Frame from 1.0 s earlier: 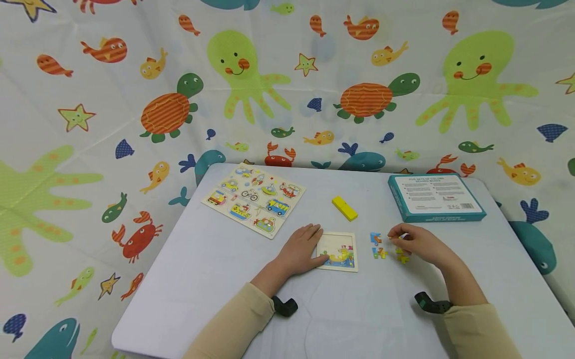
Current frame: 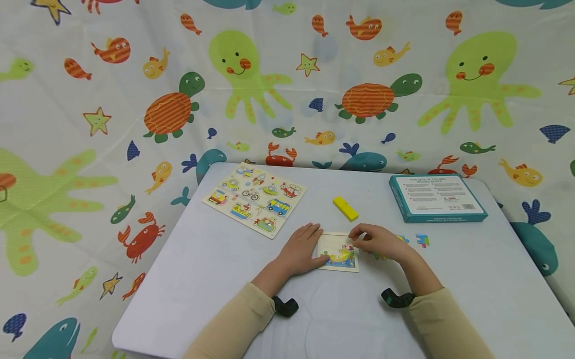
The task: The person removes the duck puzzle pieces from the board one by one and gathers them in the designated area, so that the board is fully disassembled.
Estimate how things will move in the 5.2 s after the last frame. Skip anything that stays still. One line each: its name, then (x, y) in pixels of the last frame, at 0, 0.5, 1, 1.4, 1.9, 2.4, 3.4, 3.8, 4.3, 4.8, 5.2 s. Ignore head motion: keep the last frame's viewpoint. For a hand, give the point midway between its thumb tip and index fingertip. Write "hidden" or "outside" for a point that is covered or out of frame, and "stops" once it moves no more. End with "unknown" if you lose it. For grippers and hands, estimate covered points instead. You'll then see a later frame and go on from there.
yellow and pink edge puzzle piece: (348, 249) (348, 249) (347, 250) (348, 251) (347, 251) (347, 251) (375, 245) (408, 247) (426, 256) stops
right hand: (347, 243) (342, 247) (342, 248) (341, 248) (341, 247) (341, 247) (371, 238) (404, 240) (423, 249) stops

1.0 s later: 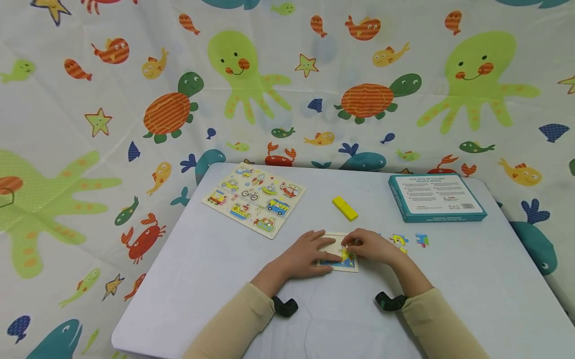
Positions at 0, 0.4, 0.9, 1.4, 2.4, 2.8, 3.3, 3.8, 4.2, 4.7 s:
yellow and pink edge puzzle piece: (347, 250) (347, 251) (346, 251) (346, 251) (375, 245) (407, 247) (426, 256) stops
right hand: (341, 248) (341, 248) (340, 247) (340, 247) (370, 238) (403, 240) (423, 249) (422, 252) (422, 251) (411, 240)

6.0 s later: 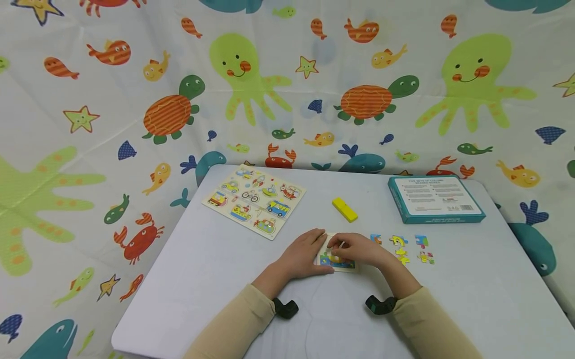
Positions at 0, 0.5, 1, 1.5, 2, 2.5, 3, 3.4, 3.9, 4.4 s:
blue and green corner puzzle piece: (324, 259) (324, 259) (325, 259) (325, 259) (327, 257) (328, 257) (341, 250) (364, 250) (381, 263) (385, 271)
right hand: (326, 251) (323, 256) (325, 255) (324, 254) (324, 252) (326, 250) (339, 242) (361, 244) (379, 255) (384, 263)

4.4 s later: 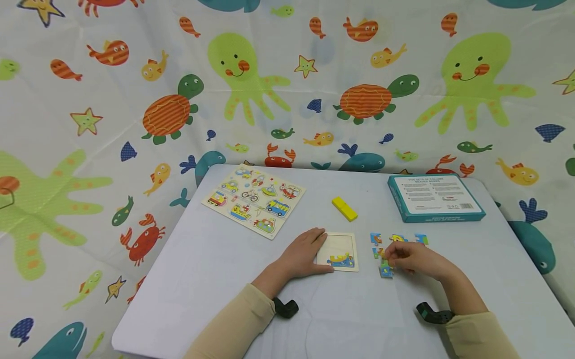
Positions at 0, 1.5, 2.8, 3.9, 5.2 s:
right hand: (384, 262) (379, 255) (333, 256) (330, 261) (332, 256)

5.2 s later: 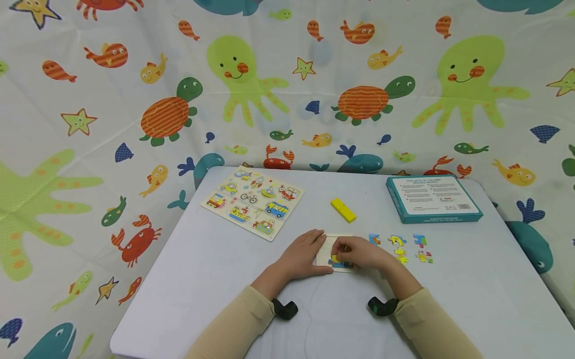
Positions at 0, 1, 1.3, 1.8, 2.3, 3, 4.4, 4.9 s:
yellow and blue edge puzzle piece: (337, 260) (383, 253) (395, 259) (407, 265) (408, 269) (409, 269) (407, 267) hidden
right hand: (331, 257) (378, 249) (391, 253) (402, 261) (402, 265) (402, 262) (353, 248) (343, 256)

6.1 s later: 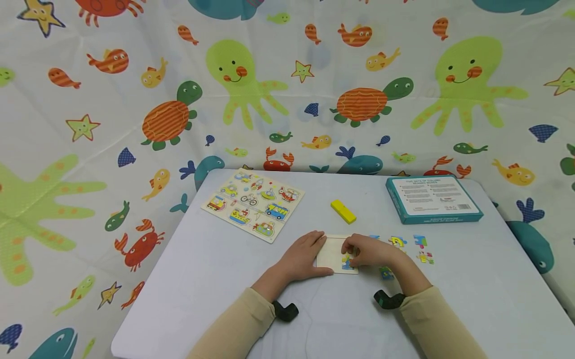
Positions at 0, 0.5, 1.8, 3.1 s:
blue corner puzzle piece with yellow patch: (347, 262) (347, 261) (348, 261) (424, 263)
right hand: (343, 261) (342, 262) (340, 260) (421, 257)

